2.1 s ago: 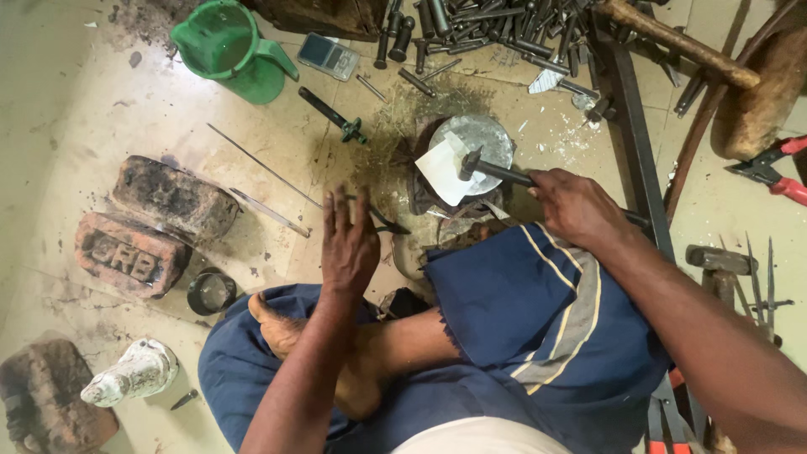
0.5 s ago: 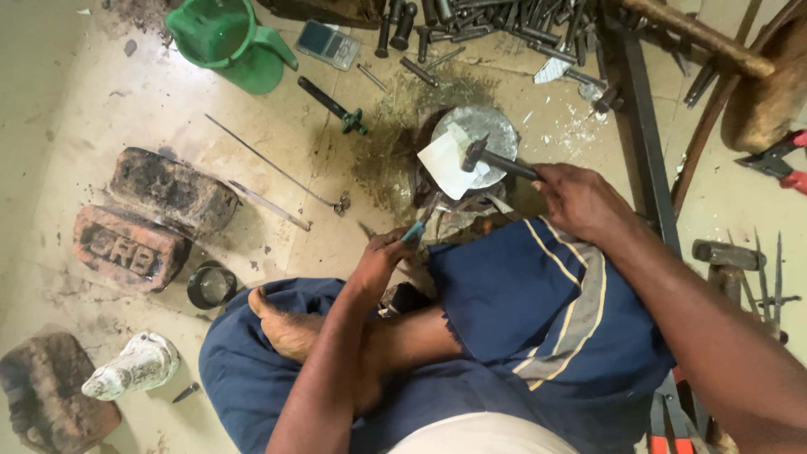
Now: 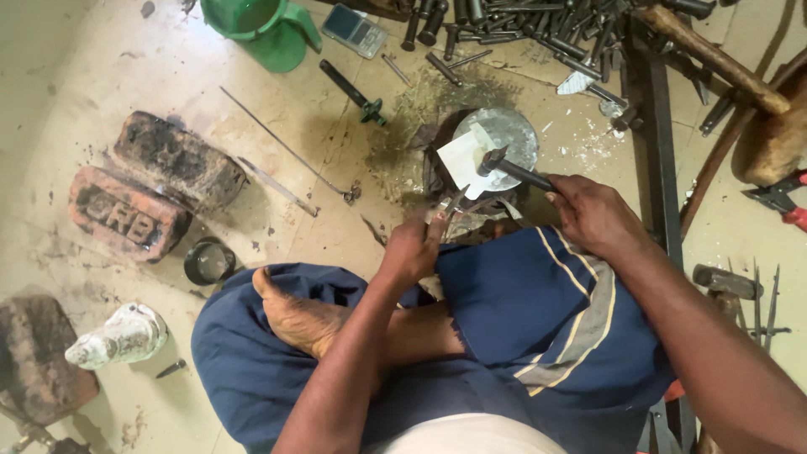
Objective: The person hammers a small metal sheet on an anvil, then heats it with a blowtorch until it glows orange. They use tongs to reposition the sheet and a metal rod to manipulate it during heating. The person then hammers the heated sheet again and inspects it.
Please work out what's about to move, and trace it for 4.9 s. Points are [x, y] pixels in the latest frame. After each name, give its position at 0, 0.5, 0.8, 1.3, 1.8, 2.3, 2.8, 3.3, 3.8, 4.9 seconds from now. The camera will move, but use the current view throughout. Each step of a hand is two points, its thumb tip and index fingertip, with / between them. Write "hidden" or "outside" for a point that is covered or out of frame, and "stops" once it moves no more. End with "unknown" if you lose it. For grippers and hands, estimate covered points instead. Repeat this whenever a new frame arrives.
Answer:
small black-handled hammer: [530, 178] [526, 154] [515, 148] [520, 143] [514, 150] [505, 163] [507, 161] [514, 156] [514, 153] [521, 168]
small silvery metal sheet: [469, 160] [429, 169] [435, 173] [442, 177] [444, 178] [435, 172] [441, 170] [451, 167] [455, 168] [442, 171]
blue-handled pliers: [444, 217] [406, 221] [414, 221] [416, 224] [417, 224] [408, 220] [408, 218] [412, 212] [415, 213] [409, 218]
left hand: [441, 219]/[432, 219] [403, 225]/[394, 238] [411, 220]/[405, 226] [412, 221]/[405, 228] [413, 223]/[407, 227] [412, 213]/[405, 219] [415, 216]/[401, 222] [416, 225]/[400, 235] [415, 231]/[407, 235] [414, 202]/[404, 180]
right hand: [550, 196]/[546, 175] [553, 183]/[548, 160] [538, 178]/[526, 146] [538, 164]/[532, 135] [536, 178]/[526, 145] [545, 186]/[533, 161] [547, 193]/[529, 164] [547, 200]/[531, 168] [544, 194]/[532, 168] [553, 189]/[546, 153]

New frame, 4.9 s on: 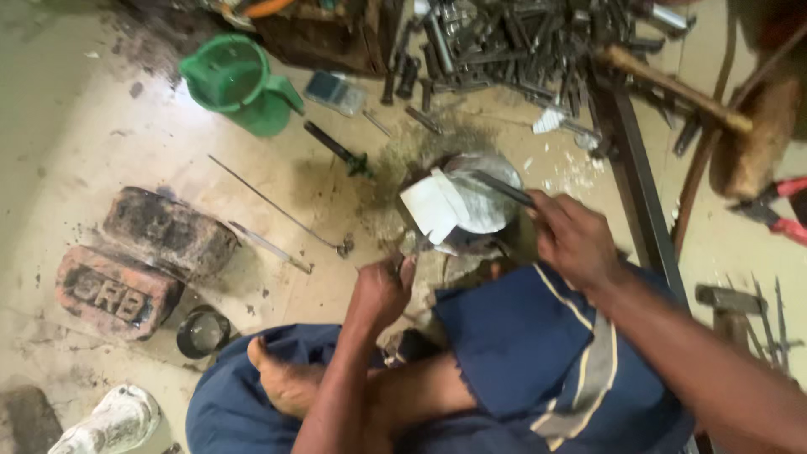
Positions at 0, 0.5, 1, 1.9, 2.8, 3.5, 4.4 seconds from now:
small black-handled hammer: [511, 192] [505, 182] [504, 197] [502, 190] [504, 200] [503, 205] [498, 217]
small silvery metal sheet: [435, 206] [429, 190] [425, 186] [434, 190] [437, 231] [423, 197] [420, 196]
blue-handled pliers: [410, 253] [405, 243] [403, 241] [408, 241] [407, 282] [406, 250] [402, 250]
left hand: [412, 238]/[400, 217] [414, 227]/[401, 207] [409, 235]/[399, 219] [413, 256]/[405, 249] [415, 250]/[403, 255] [407, 263]/[397, 274] [404, 258]/[397, 250]
right hand: [545, 208]/[533, 175] [547, 203]/[531, 172] [551, 224]/[534, 195] [532, 223]/[531, 201] [535, 223]/[529, 194] [540, 250]/[524, 230] [538, 254]/[525, 234]

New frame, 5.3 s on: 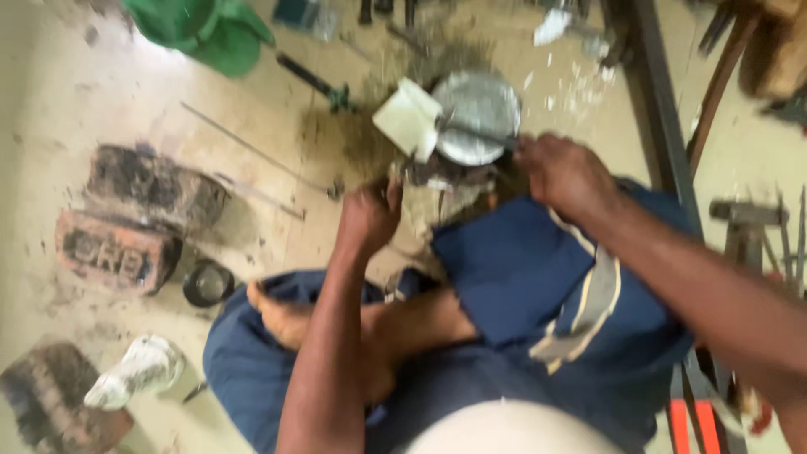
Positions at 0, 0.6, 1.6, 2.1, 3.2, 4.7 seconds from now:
small black-handled hammer: [494, 136] [499, 144] [491, 125] [492, 130] [506, 125] [514, 120]
small silvery metal sheet: [409, 119] [405, 139] [398, 108] [399, 121] [432, 124] [432, 124]
blue-handled pliers: [395, 177] [391, 196] [389, 167] [389, 179] [390, 170] [383, 187]
left hand: [396, 190]/[391, 199] [397, 177]/[389, 167] [390, 180]/[386, 191] [389, 182]/[384, 189] [372, 192]/[370, 171] [380, 200]/[372, 189]
right hand: [528, 171]/[520, 156] [537, 158]/[527, 132] [530, 160]/[518, 146] [530, 161]/[521, 137] [533, 147]/[530, 129] [540, 140]/[541, 124]

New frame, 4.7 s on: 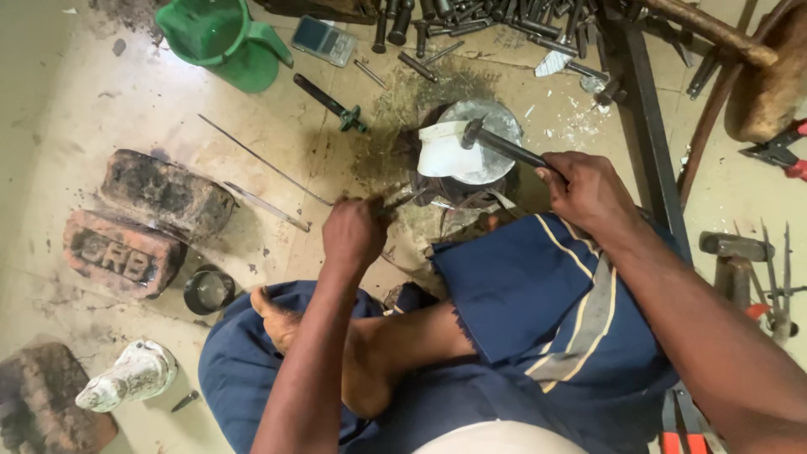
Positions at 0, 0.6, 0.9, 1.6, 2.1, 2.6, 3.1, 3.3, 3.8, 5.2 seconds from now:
small black-handled hammer: [520, 154] [524, 157] [523, 155] [507, 158] [519, 148] [515, 159] [521, 139] [533, 133] [553, 109] [592, 44]
small silvery metal sheet: [448, 150] [448, 150] [448, 150] [460, 172] [436, 161] [433, 159] [427, 153] [393, 146] [176, 265] [204, 220]
blue-handled pliers: [391, 206] [414, 223] [430, 204] [417, 201] [396, 197] [392, 194] [385, 191] [354, 190] [150, 315] outside
left hand: [387, 217]/[381, 206] [426, 234]/[427, 231] [439, 209]/[431, 214] [426, 208]/[413, 204] [408, 200]/[392, 205] [400, 196]/[388, 199] [399, 196]/[382, 201] [362, 198]/[346, 198] [149, 332]/[126, 349] outside
right hand: [543, 174]/[544, 160] [539, 175]/[543, 161] [538, 174]/[541, 160] [526, 177]/[510, 148] [528, 160]/[516, 137] [533, 170]/[521, 147] [540, 158]/[532, 140] [546, 150]/[540, 129] [536, 166]/[533, 148] [403, 239]/[384, 208]

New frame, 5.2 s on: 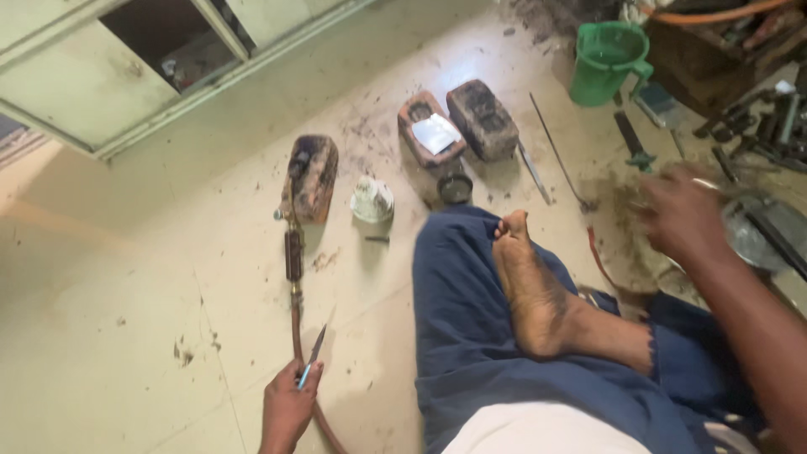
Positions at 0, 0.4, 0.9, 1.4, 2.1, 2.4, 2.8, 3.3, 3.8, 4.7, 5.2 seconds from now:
blue-handled pliers: [309, 366] [344, 266] [336, 232] stops
gas blowtorch with hose: [293, 227] [293, 227] [293, 227] [293, 227] [258, 219] [259, 215] [302, 202] [380, 178] stops
long steel tweezers: [533, 172] [533, 172] [533, 172] [533, 172] [498, 126] [448, 155] [439, 148] [448, 157] [453, 155] [431, 95] [427, 93]
left hand: [317, 367]/[306, 386] [347, 271]/[334, 263] [320, 293]/[308, 269] [328, 273]/[315, 246] [279, 236]/[274, 242] [274, 212]/[276, 220] [308, 198]/[311, 210] [375, 174]/[377, 190] stops
right hand: [621, 214]/[626, 187] [547, 262]/[546, 239] [529, 232]/[533, 214] [527, 157]/[532, 148] [496, 135]/[504, 131] [458, 155]/[456, 148] [447, 145]/[441, 142] [452, 150]/[451, 153] [459, 149]/[457, 151] [440, 96]/[438, 89] [435, 95]/[433, 90]

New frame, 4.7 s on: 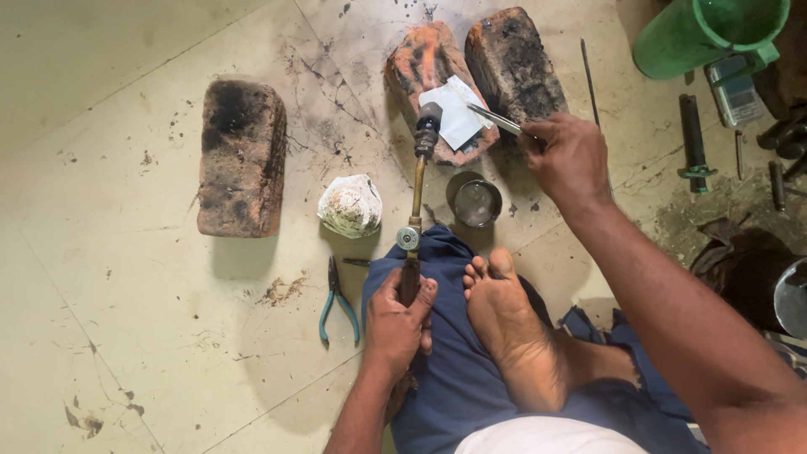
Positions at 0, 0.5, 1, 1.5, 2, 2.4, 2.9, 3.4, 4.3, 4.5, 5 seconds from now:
long steel tweezers: [502, 121] [501, 121] [505, 121] [505, 124] [507, 118] [513, 116] [509, 114] [523, 133] [496, 218] [499, 218] [498, 200]
right hand: [525, 140]/[524, 126] [522, 141]/[520, 129] [530, 140]/[524, 133] [528, 143]/[523, 132] [535, 135]/[529, 124] [538, 139]/[539, 124] [535, 124]/[531, 118] [540, 145]/[538, 135] [517, 222]/[512, 218] [512, 222]/[508, 216] [517, 214]/[514, 212]

